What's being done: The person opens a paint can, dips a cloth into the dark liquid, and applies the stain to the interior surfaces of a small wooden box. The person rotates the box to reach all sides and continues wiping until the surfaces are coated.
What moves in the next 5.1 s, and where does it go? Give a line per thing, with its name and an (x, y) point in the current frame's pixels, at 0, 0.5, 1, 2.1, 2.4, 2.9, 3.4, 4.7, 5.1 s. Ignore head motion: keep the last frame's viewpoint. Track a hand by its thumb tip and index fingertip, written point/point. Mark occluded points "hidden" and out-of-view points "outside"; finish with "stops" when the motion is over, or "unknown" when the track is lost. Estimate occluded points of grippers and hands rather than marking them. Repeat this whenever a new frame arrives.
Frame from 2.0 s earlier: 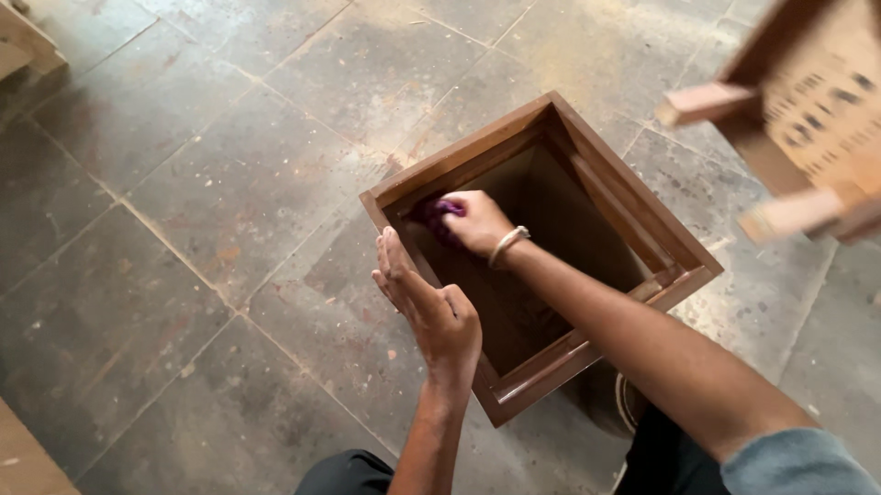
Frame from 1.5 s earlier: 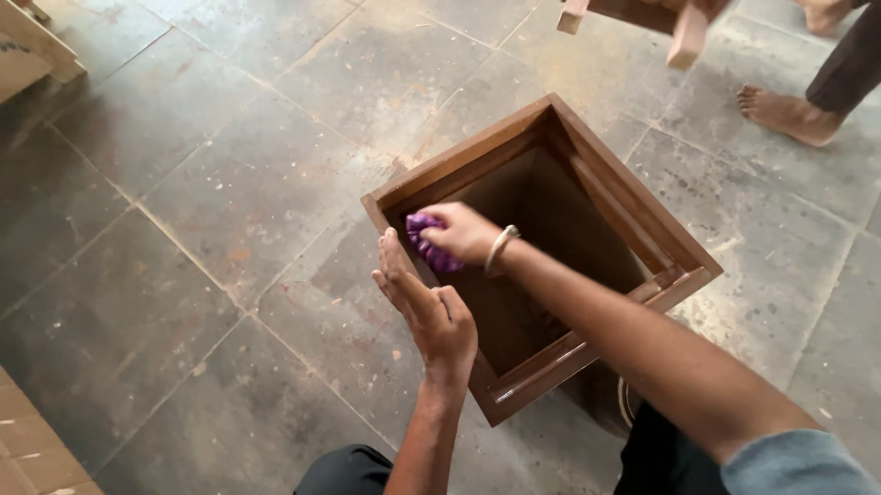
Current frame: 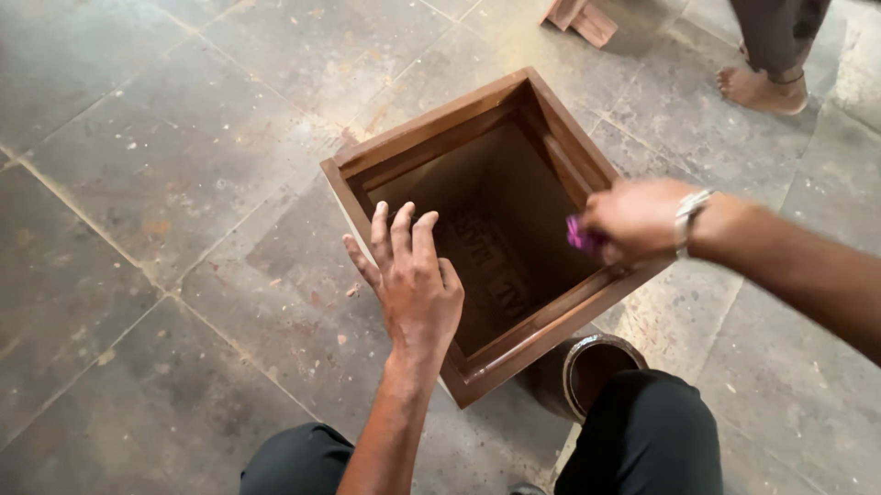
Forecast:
open wooden box: (496, 234) (505, 233) (509, 233) (507, 234) (505, 234) (501, 234) (521, 181) (588, 246) (571, 244)
purple cloth: (584, 235) (546, 132) (547, 63) (454, 363) (523, 357) (736, 329) (673, 396) hidden (651, 432)
left hand: (430, 262)/(431, 214) (441, 256)/(441, 216) (449, 253)/(446, 216) (325, 227)/(329, 210) (415, 216)/(347, 206) (411, 235)/(358, 202) (415, 147)/(413, 106) (439, 252)/(418, 192) (424, 234)/(410, 175)
right hand: (614, 245)/(600, 240) (566, 142)/(560, 132) (580, 80)/(553, 56) (479, 396)/(442, 363) (567, 367)/(546, 348) (763, 313)/(736, 303) (697, 376)/(674, 369) (579, 394)/(572, 380) (662, 418)/(648, 416)

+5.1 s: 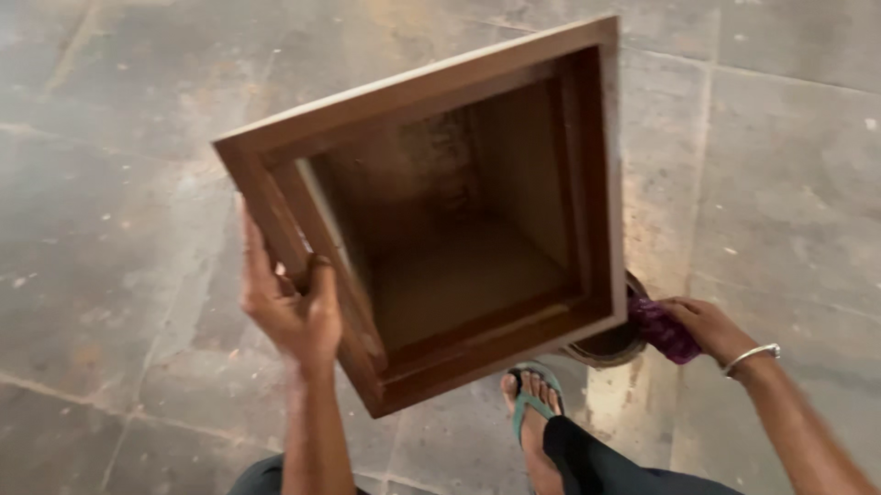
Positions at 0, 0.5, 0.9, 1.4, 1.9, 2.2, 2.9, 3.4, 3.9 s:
open wooden box: (440, 213) (430, 204) (438, 201) (447, 185) (433, 168) (423, 173) (422, 151) (436, 163) (432, 180)
purple cloth: (665, 329) (684, 309) (406, 317) hidden hidden hidden hidden hidden hidden
left hand: (309, 257)/(243, 203) (316, 236)/(232, 173) (311, 254)/(228, 186) (337, 247)/(324, 180) (324, 246)/(312, 183) (331, 244)/(313, 183) (342, 299)/(320, 205) (395, 262)/(335, 190) (413, 226)/(330, 163)
right hand: (670, 311)/(657, 312) (713, 293)/(666, 261) (410, 319)/(390, 307) (411, 313)/(400, 307) (379, 289)/(371, 280) (391, 310)/(381, 301) (446, 232)/(444, 222) (467, 237)/(465, 228) (524, 272)/(516, 266)

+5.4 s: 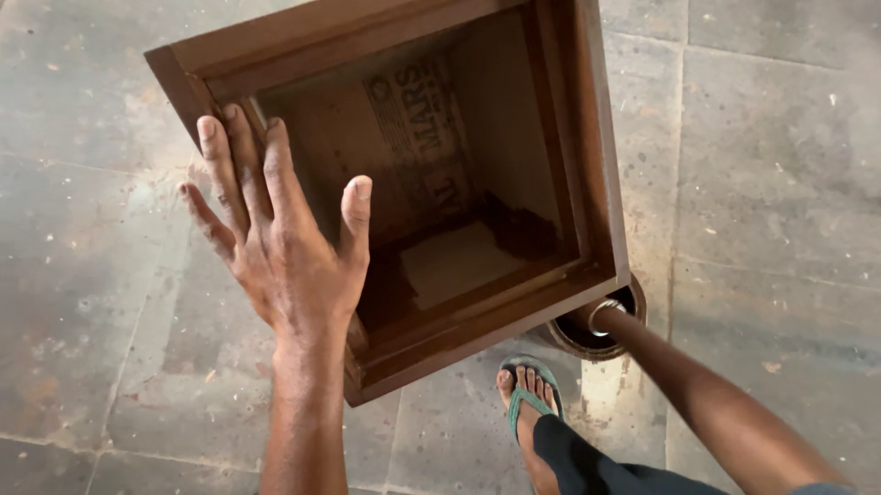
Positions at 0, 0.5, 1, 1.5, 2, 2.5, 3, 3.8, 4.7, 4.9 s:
open wooden box: (413, 172) (412, 179) (425, 180) (444, 193) (446, 198) (450, 194) (449, 187) (439, 187) (444, 194) (455, 200)
purple cloth: hidden (642, 307) (683, 277) (460, 291) hidden hidden hidden hidden hidden hidden
left hand: (356, 170)/(277, 127) (353, 174)/(280, 133) (364, 181)/(292, 137) (359, 207)/(300, 164) (356, 207)/(313, 158) (361, 208)/(315, 156) (353, 215)/(314, 155) (365, 212)/(325, 165) (382, 203)/(332, 157) (379, 191)/(327, 141)
right hand: (557, 294)/(557, 282) (655, 305)/(634, 290) (719, 284)/(658, 232) (448, 304)/(443, 307) (534, 264)/(513, 264) (477, 276)/(461, 272) (416, 256)/(410, 248) (438, 224)/(450, 222) (455, 234)/(464, 229) (511, 251)/(518, 244)

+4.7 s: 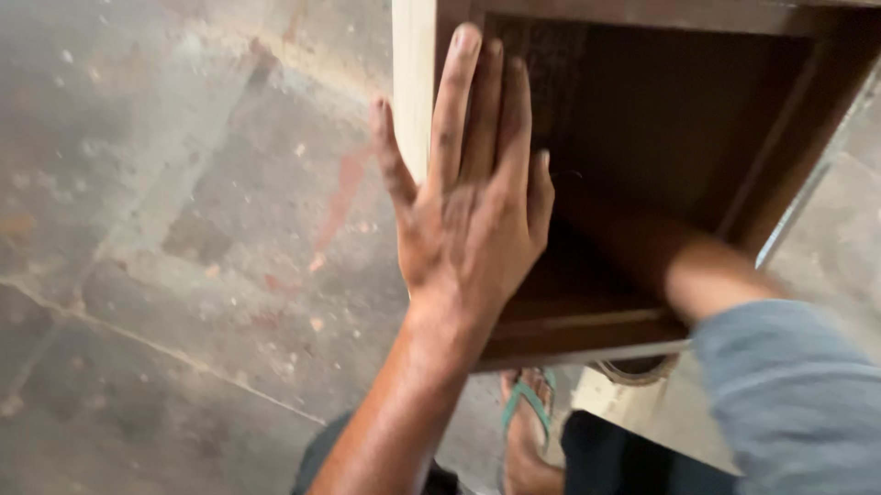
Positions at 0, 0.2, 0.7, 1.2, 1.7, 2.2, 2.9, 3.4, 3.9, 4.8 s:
open wooden box: (619, 158) (631, 170) (623, 151) (618, 147) (615, 139) (618, 139) (612, 126) (529, 51) outside (498, 86)
purple cloth: hidden hidden hidden hidden hidden hidden (734, 241) (614, 336) (611, 335) (606, 332)
left hand: (535, 145)/(507, 70) (539, 130)/(517, 49) (541, 127)/(516, 39) (546, 125)/(535, 13) (538, 122)/(533, 6) (537, 120)/(532, 7) (473, 204)/(415, 117) (390, 54)/(374, 29) outside (448, 314)/(474, 187)
right hand: (516, 208)/(522, 207) (577, 245)/(582, 240) (632, 159)/(635, 144) (674, 90)/(672, 73) (688, 98)/(682, 85) (659, 121)/(658, 105) (788, 259)/(754, 178) (624, 327)/(612, 321) (583, 332)/(579, 332) (613, 314)/(594, 305)

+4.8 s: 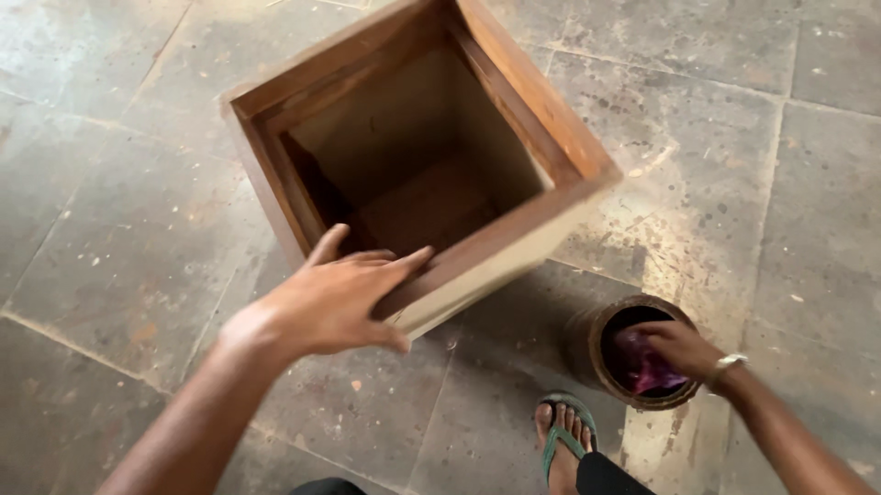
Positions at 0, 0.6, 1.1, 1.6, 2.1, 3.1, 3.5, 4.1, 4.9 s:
open wooden box: (413, 165) (425, 193) (388, 135) (409, 167) (386, 121) (394, 107) (408, 123) (478, 237) (476, 186)
purple cloth: (650, 363) (663, 361) (655, 349) (666, 354) (674, 360) (424, 37) (419, 87) (492, 318) hidden
left hand: (406, 353)/(422, 243) (310, 217)/(298, 188) (272, 125)/(225, 95) (293, 183)/(269, 131) (271, 113)/(258, 65) (265, 96)/(237, 48) (287, 135)/(259, 77) (357, 299)/(290, 250) (361, 279)/(298, 218)
right hand: (651, 343)/(631, 336) (663, 340)/(647, 321) (653, 352)/(641, 329) (664, 353)/(652, 328) (664, 362)/(669, 335) (428, 45)/outside (415, 103)/(415, 46) (489, 347)/(480, 296) (426, 269)/(413, 262)

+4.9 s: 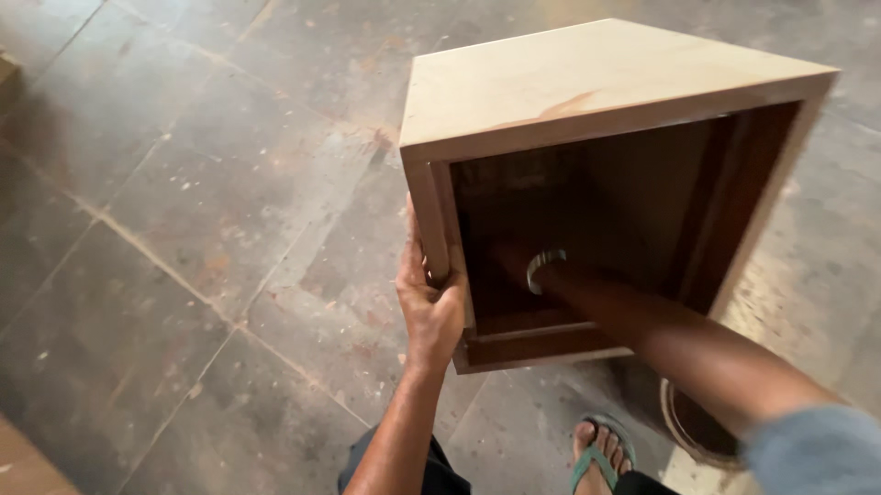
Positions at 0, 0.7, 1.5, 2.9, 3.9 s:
open wooden box: (599, 199) (585, 134) (584, 119) (571, 125) (580, 125)
left hand: (454, 266)/(411, 195) (440, 199)/(397, 114) (443, 197)/(398, 109) (463, 191)/(420, 106) (462, 196)/(415, 108)
right hand: (496, 262)/(482, 251) (479, 208)/(464, 202) (511, 232)/(494, 227) (659, 227)/(628, 222) (587, 254)/(563, 246)

